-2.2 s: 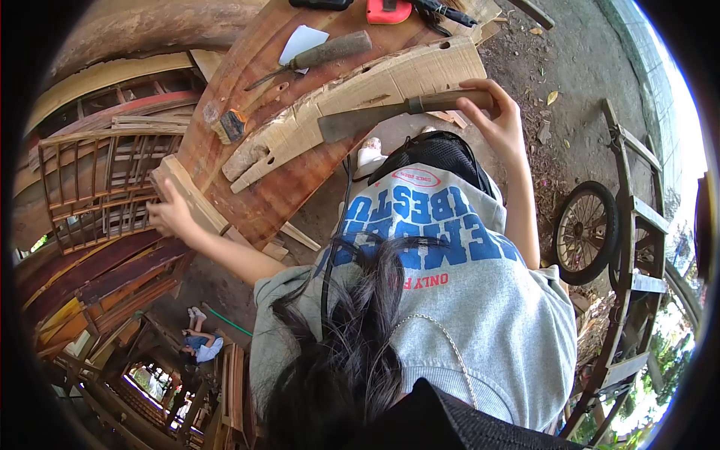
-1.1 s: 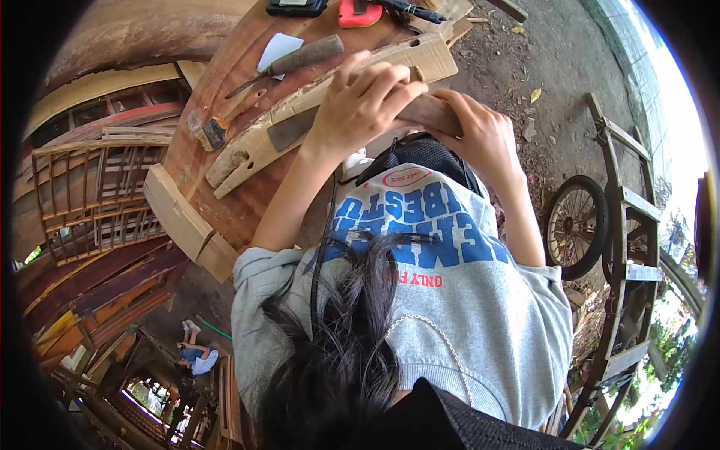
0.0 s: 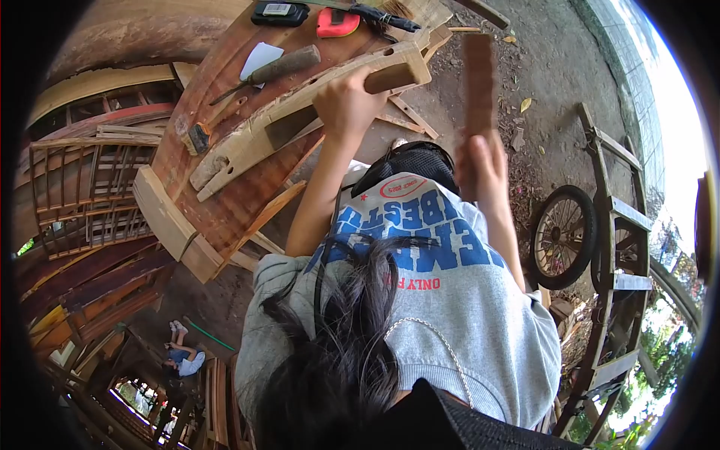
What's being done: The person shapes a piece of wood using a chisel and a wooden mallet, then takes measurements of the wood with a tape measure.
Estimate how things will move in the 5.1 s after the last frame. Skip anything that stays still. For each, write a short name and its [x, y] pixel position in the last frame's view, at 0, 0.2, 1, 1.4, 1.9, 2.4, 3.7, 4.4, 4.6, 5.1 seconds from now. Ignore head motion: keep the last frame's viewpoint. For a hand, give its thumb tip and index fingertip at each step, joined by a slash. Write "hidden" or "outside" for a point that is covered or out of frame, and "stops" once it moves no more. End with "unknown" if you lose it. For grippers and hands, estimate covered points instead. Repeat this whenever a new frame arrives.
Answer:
wide chisel with wooden handle: [338, 98] [322, 108] [235, 150] [216, 162] [214, 167] [202, 171] [320, 81] [245, 113] [238, 119] [215, 135]
brown wooden block mallet: [478, 112] [510, 135] [321, 157] [334, 135] [366, 134] [252, 155] [458, 106] [381, 98] [399, 121] [301, 111]
left hand: [387, 78]/[373, 77] [364, 87]/[350, 86] [257, 122]/[249, 128] [228, 132]/[225, 140] [225, 137]/[219, 145] [209, 142]/[207, 155] [360, 60]/[355, 57] [270, 82]/[262, 93] [263, 90]/[254, 100] [230, 107]/[227, 113]
right hand: [477, 137]/[467, 131] [514, 141]/[496, 129] [325, 178]/[334, 177] [317, 177]/[344, 154] [354, 145]/[337, 146] [261, 196]/[281, 172] [449, 137]/[444, 131] [371, 140]/[379, 135] [354, 146]/[365, 129] [289, 157]/[322, 132]

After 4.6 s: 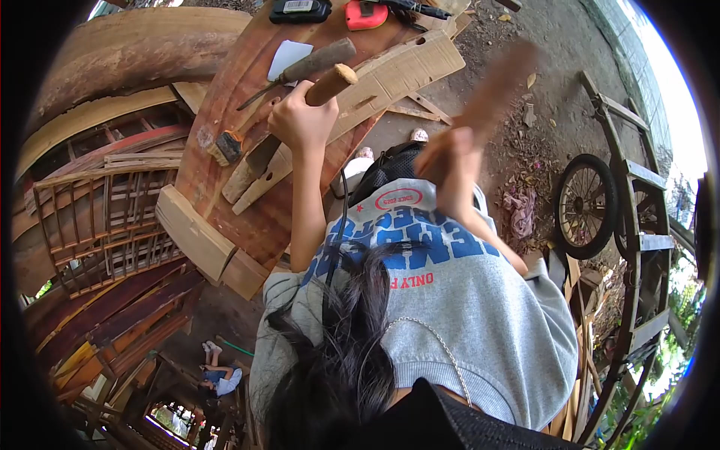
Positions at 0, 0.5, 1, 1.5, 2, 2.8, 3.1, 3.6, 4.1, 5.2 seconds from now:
wide chisel with wooden handle: [295, 119] [262, 141] [248, 147] [303, 121] [473, 66] [360, 107] [323, 132] [295, 155] [268, 163] [503, 61]
brown wooden block mallet: [480, 112] [382, 105] [441, 111] [473, 95] [650, 171] [588, 152] [574, 161] [391, 157] [436, 121] [656, 178]
left hand: [325, 85]/[316, 97] [282, 107]/[279, 114] [265, 115]/[262, 126] [335, 77]/[332, 92] [515, 65]/[509, 62] [392, 84]/[388, 86] [352, 105]/[346, 104] [324, 125]/[315, 130] [290, 132]/[284, 143] [539, 63]/[534, 59]
right hand: [447, 138]/[440, 121] [383, 152]/[398, 126] [399, 129]/[402, 114] [465, 122]/[461, 125] [644, 166]/[633, 146] [580, 157]/[561, 136] [565, 171]/[549, 154] [412, 205]/[429, 178] [427, 176]/[429, 157] [651, 187]/[641, 177]

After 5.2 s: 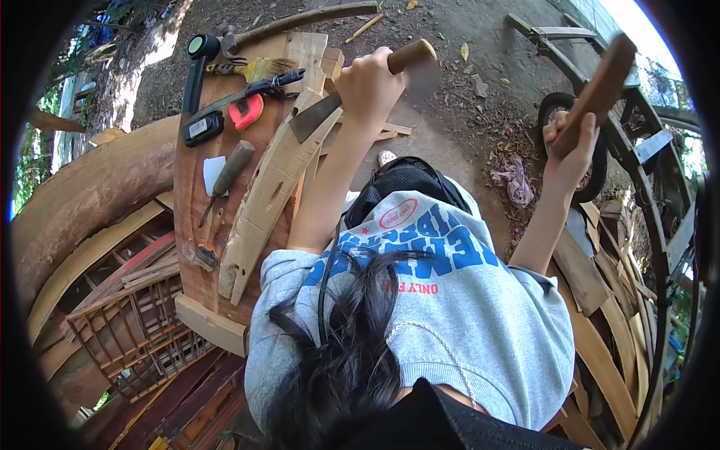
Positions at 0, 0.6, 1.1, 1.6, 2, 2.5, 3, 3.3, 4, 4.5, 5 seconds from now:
wide chisel with wooden handle: [358, 88] [319, 109] [276, 163] [246, 216] [234, 230] [226, 231] [306, 119] [345, 98] [273, 173] [253, 227] [239, 262]
brown wooden block mallet: [592, 99] [513, 83] [395, 118] [439, 148] [400, 189] [274, 214] [455, 80] [594, 90] [468, 88] [415, 164] [314, 234]
left hand: [395, 64]/[389, 63] [342, 81]/[337, 84] [293, 127]/[287, 135] [255, 181]/[254, 192] [239, 197]/[240, 210] [227, 202]/[227, 211] [335, 88]/[327, 80] [377, 71]/[369, 66] [288, 136]/[283, 144] [257, 195]/[255, 200] [240, 233]/[239, 240]
right hand: [588, 115]/[574, 109] [503, 94]/[491, 90] [415, 150]/[415, 153] [422, 180]/[415, 178] [382, 220]/[380, 211] [301, 261]/[308, 231] [456, 119]/[455, 113] [580, 95]/[567, 88] [476, 125]/[463, 128] [398, 209]/[387, 190] [344, 267]/[349, 245]

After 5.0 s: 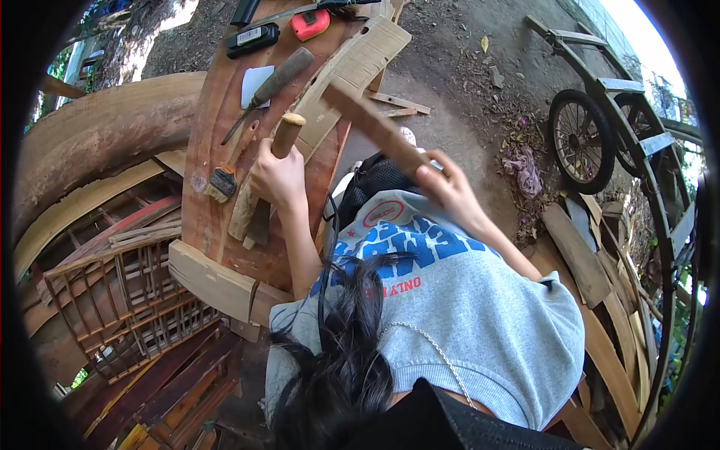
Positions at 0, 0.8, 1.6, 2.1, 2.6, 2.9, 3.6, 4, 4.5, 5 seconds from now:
wide chisel with wooden handle: [273, 178] [249, 212] [410, 40] [349, 90] [294, 158] [276, 181] [249, 205] [246, 216] [434, 37] [398, 49]
brown wooden block mallet: [385, 137] [388, 101] [636, 78] [530, 53] [398, 100] [371, 133] [317, 159] [318, 136] [566, 22] [517, 40]
left hand: [283, 140]/[279, 149] [256, 169]/[250, 174] [446, 24]/[440, 23] [374, 61]/[365, 56] [315, 122]/[305, 124] [303, 146]/[293, 146] [255, 169]/[249, 179] [248, 175]/[245, 177] [479, 24]/[471, 23] [426, 28]/[422, 27]
right hand: [422, 172]/[419, 158] [424, 145]/[414, 135] [635, 78]/[619, 75] [512, 68]/[498, 67] [425, 135]/[439, 105] [395, 171]/[399, 147] [360, 186]/[356, 147] [365, 167]/[361, 140] [565, 40]/[564, 41] [534, 71]/[527, 72]

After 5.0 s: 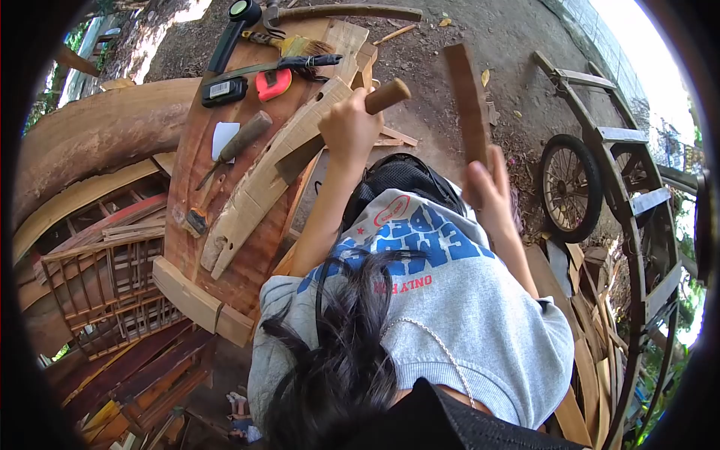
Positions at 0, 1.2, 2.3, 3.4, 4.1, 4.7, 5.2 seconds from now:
wide chisel with wooden handle: [341, 127] [268, 193] [228, 238] [208, 249] [356, 130] [276, 162] [239, 191]
brown wooden block mallet: [471, 118] [473, 120] [396, 159] [288, 175] [467, 140] [491, 131] [413, 156]
left hand: [374, 102]/[370, 101] [286, 163]/[284, 164] [237, 211]/[233, 215] [212, 214]/[208, 217] [402, 108]/[396, 106] [301, 133]/[295, 129] [255, 160]/[250, 167]
right hand: [479, 160]/[478, 154] [446, 153]/[446, 137] [362, 199]/[378, 168] [312, 219]/[322, 192] [445, 183]/[442, 172] [476, 161]/[472, 148] [383, 188]/[385, 170]

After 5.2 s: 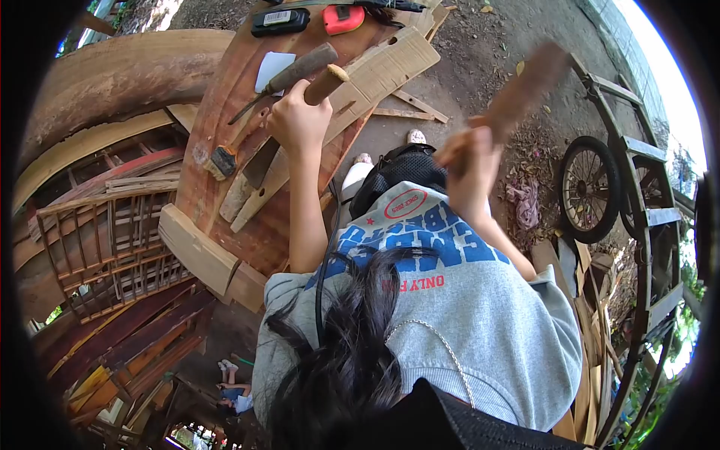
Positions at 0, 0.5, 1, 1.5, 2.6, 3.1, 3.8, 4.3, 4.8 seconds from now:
wide chisel with wooden handle: [291, 121] [259, 141] [248, 158] [274, 127] [327, 112] [276, 155] [248, 179] [307, 126] [442, 68]
brown wooden block mallet: [506, 110] [359, 123] [428, 73] [471, 70] [492, 69] [517, 95] [424, 69] [498, 57] [633, 119]
left hand: [318, 89]/[310, 97] [277, 109]/[272, 117] [264, 124]/[257, 128] [290, 86]/[287, 92] [360, 82]/[352, 78] [300, 120]/[293, 128] [258, 146]/[254, 153] [331, 86]/[328, 80] [484, 58]/[478, 54]
right hand: [477, 134]/[469, 121] [376, 186]/[387, 152] [423, 125]/[424, 118] [475, 112]/[473, 109] [502, 118]/[501, 107] [501, 117]/[493, 107] [410, 118]/[417, 104] [500, 97]/[498, 88] [614, 119]/[611, 111]

